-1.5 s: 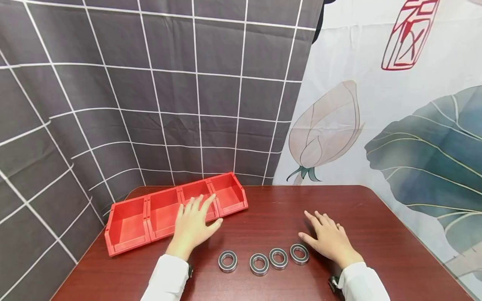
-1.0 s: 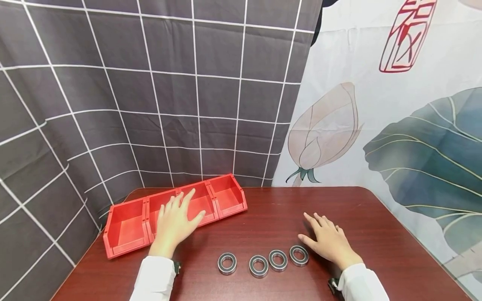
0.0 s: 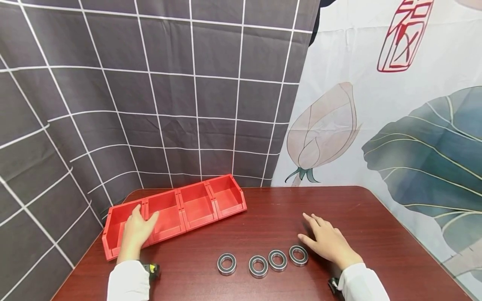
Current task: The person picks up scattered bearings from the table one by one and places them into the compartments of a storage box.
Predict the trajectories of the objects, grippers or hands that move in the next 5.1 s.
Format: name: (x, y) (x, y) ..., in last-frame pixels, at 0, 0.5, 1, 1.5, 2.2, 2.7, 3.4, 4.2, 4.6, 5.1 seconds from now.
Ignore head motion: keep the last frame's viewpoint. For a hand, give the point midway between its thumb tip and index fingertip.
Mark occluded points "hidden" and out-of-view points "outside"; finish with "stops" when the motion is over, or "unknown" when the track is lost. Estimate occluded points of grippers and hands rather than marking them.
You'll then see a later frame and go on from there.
red four-compartment storage box: (175, 215) (175, 215) (181, 215) (188, 214) (199, 210) (208, 210) (225, 206) (243, 203) (249, 202) (255, 202)
left hand: (148, 211) (145, 212) (152, 212) (159, 211) (170, 212) (180, 210) (197, 203) (216, 198) (220, 197) (227, 195)
right hand: (304, 226) (304, 226) (309, 224) (313, 216) (318, 215) (324, 223) (315, 229) (313, 232) (312, 233) (306, 240)

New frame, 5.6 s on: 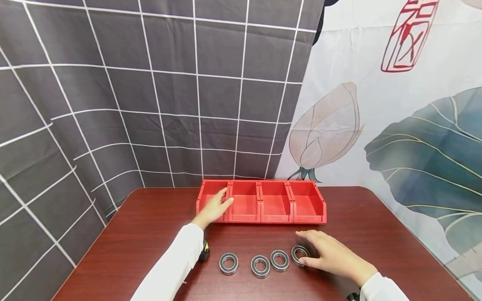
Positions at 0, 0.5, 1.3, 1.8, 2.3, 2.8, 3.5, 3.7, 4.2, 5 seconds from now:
steel ball bearing: (300, 255) (300, 255) (300, 255) (301, 255) (301, 254) (303, 254) (306, 240) (308, 234) (312, 220) (308, 208)
right hand: (301, 249) (295, 256) (295, 258) (296, 259) (296, 260) (299, 259) (304, 243) (306, 237) (309, 222) (306, 209)

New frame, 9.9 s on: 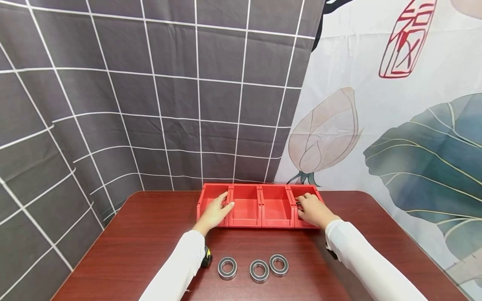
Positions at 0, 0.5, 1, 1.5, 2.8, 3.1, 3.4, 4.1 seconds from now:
right hand: (300, 207) (304, 209) (304, 210) (295, 219) (276, 265) (275, 268) (274, 269) (274, 271)

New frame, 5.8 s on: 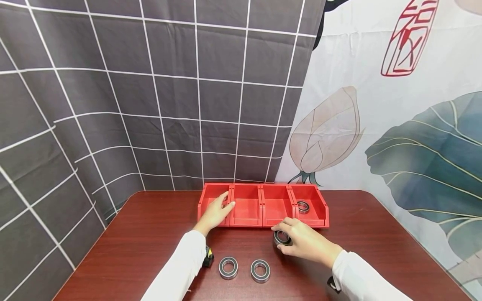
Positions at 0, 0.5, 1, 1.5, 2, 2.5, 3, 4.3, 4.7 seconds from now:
steel ball bearing: (282, 237) (281, 225) (280, 215) (279, 210) (277, 207) (274, 206) stops
right hand: (279, 239) (277, 227) (276, 216) (275, 211) (273, 208) stops

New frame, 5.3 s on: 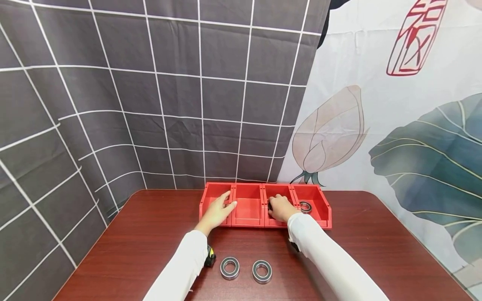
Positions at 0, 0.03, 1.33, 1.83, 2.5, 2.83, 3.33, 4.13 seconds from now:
right hand: (272, 208) (272, 208) (275, 207) (279, 195) (291, 190) (294, 190) stops

